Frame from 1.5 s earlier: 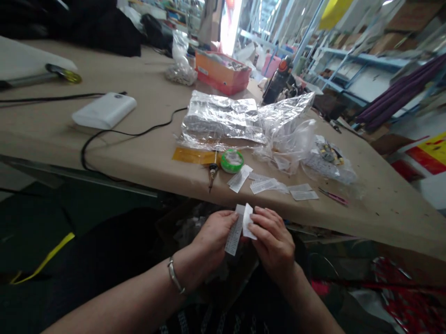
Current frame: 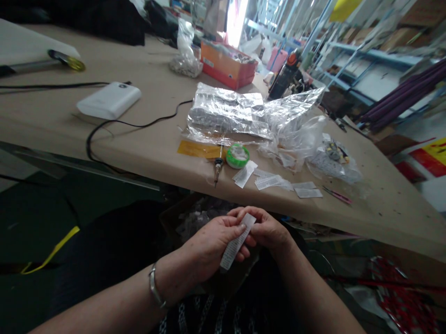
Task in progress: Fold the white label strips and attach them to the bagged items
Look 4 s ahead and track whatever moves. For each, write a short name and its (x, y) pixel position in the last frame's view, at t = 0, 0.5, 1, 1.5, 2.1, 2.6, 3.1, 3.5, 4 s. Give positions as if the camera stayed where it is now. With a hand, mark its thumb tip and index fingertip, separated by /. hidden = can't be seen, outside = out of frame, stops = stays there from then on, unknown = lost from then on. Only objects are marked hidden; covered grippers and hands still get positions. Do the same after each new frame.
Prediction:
white label strip: (238, 241) (231, 232) (226, 233) (221, 224) (224, 223) (226, 229) (225, 230) (227, 238) (224, 232)
left hand: (251, 224)/(254, 232) (244, 216)/(245, 225) (239, 216)/(240, 223) (232, 214)/(236, 217) (231, 214)/(237, 216) (237, 219)/(240, 224) (237, 219)/(237, 229) (242, 229)/(241, 241) (237, 222)/(239, 230)
right hand: (249, 231)/(240, 221) (242, 220)/(239, 203) (238, 217)/(234, 202) (236, 211)/(235, 196) (221, 247)/(239, 208) (244, 220)/(244, 199) (233, 216)/(227, 197) (242, 227)/(224, 219) (237, 214)/(231, 203)

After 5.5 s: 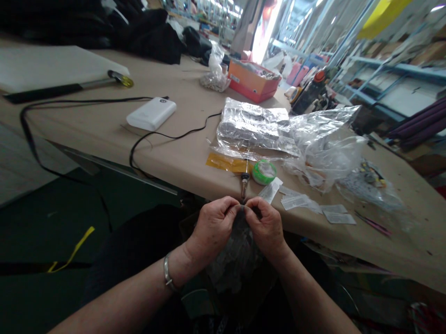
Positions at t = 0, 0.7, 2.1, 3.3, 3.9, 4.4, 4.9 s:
white label strip: hidden hidden (260, 238) (270, 239) (272, 238) (267, 236) (275, 252)
white label strip: hidden hidden (303, 202) (297, 215) (287, 230) (306, 191) (306, 222)
white label strip: hidden hidden hidden (277, 219) (277, 222) (293, 203) (291, 192)
left hand: (239, 208)/(243, 214) (239, 202)/(242, 210) (272, 225)/(272, 228) (276, 221)/(282, 220) (281, 221)/(286, 223) (272, 222)/(275, 224) (283, 234)/(290, 237)
right hand: (247, 209)/(247, 213) (247, 205)/(245, 208) (288, 217)/(290, 200) (308, 225)/(303, 222) (294, 222)/(289, 218) (309, 194)/(303, 192) (314, 242)/(311, 238)

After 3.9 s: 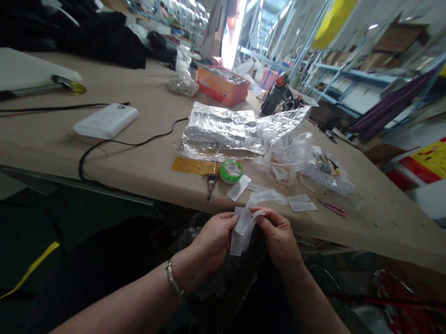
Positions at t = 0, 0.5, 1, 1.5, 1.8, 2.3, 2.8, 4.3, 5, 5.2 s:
white label strip: (237, 236) (235, 234) (240, 248) (235, 247) (234, 245) (236, 252) (235, 252) (228, 256) (229, 270) (226, 263)
white label strip: (251, 225) (268, 186) (259, 215) (236, 242) hidden hidden hidden hidden hidden hidden
white label strip: (245, 219) (259, 199) (257, 190) stops
left hand: (245, 218)/(250, 219) (239, 220)/(243, 221) (246, 230)/(253, 232) (240, 232)/(243, 232) (242, 232)/(245, 233) (245, 236)/(246, 236) (244, 236)/(246, 238) (241, 234)/(246, 243) (244, 250)/(245, 269) (241, 244)/(241, 256)
right hand: (256, 217)/(253, 214) (269, 189)/(265, 188) (267, 232)/(262, 229) (241, 260)/(231, 260) (239, 263)/(228, 263) (296, 220)/(299, 206) (315, 223)/(311, 217) (240, 230)/(241, 231) (239, 257)/(232, 251) (235, 247)/(227, 227)

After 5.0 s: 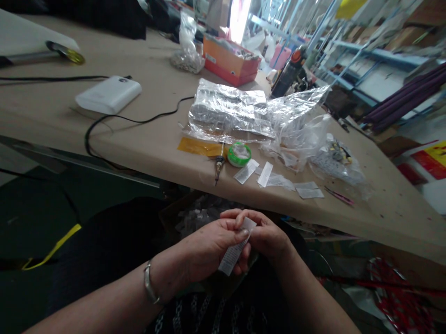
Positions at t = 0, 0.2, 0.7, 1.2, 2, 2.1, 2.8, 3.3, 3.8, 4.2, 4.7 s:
white label strip: (237, 246) (233, 240) (225, 235) (212, 224) (213, 196) (213, 195) (214, 197) hidden hidden hidden hidden
white label strip: (265, 174) (265, 174) (265, 174) (265, 174) (265, 174) (265, 174) (265, 174) (265, 174) (265, 174) (265, 174) (267, 183)
white label strip: hidden hidden hidden hidden hidden hidden (242, 170) (245, 172) (240, 202) (239, 210) (243, 212)
left hand: (252, 229)/(252, 246) (248, 223)/(248, 234) (241, 219)/(242, 227) (226, 209)/(226, 223) (211, 190)/(216, 194) (211, 189)/(217, 193) (213, 193)/(218, 198) (208, 201)/(214, 202) (243, 194)/(246, 199) (246, 203)/(247, 203) (249, 205)/(252, 204)
right hand: (247, 235)/(240, 229) (243, 226)/(234, 207) (240, 219)/(239, 202) (224, 206)/(225, 209) (219, 192)/(220, 194) (219, 191)/(220, 193) (219, 195)/(219, 196) (245, 189)/(240, 181) (242, 217)/(236, 218) (262, 193)/(261, 181) (273, 197)/(267, 194)

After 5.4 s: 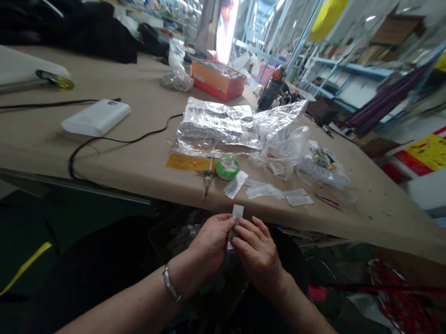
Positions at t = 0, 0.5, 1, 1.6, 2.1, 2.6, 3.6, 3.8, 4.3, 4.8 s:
white label strip: (235, 227) (236, 235) (238, 238) (227, 238) (227, 238) (219, 253) (209, 252) (207, 251) (201, 251) (193, 241)
white label strip: (298, 197) (298, 197) (269, 222) (228, 238) hidden hidden hidden hidden hidden hidden
left hand: (240, 220)/(240, 220) (243, 225)/(244, 227) (246, 226)/(249, 228) (239, 228)/(241, 227) (235, 223)/(240, 226) (236, 237)/(237, 245) (227, 236)/(226, 246) (226, 236)/(226, 246) (218, 232)/(218, 244) (209, 226)/(210, 238)
right hand: (237, 245)/(227, 242) (296, 216)/(295, 204) (274, 235)/(269, 231) (235, 250)/(226, 249) (240, 237)/(243, 223) (230, 228)/(233, 231) (225, 236)/(221, 216) (223, 236)/(218, 219) (220, 227)/(218, 222) (206, 220)/(210, 220)

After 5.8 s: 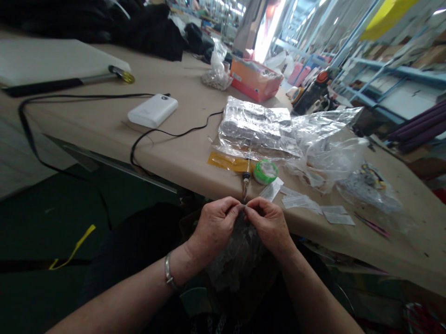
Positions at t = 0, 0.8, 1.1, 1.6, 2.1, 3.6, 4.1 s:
white label strip: hidden (272, 190) (272, 190) (276, 192) (268, 229) (273, 239) (273, 243)
white label strip: hidden hidden hidden hidden (342, 213) (342, 213) (345, 223)
left hand: (242, 208)/(245, 214) (241, 204)/(245, 211) (236, 217)/(240, 221) (255, 225)/(256, 232) (274, 221)/(277, 223) (276, 228)/(278, 229) (277, 230)/(278, 233)
right hand: (246, 210)/(246, 213) (245, 206)/(245, 210) (266, 217)/(264, 221) (275, 209)/(269, 208) (287, 220)/(289, 202) (327, 230)/(340, 214) (345, 234)/(339, 228)

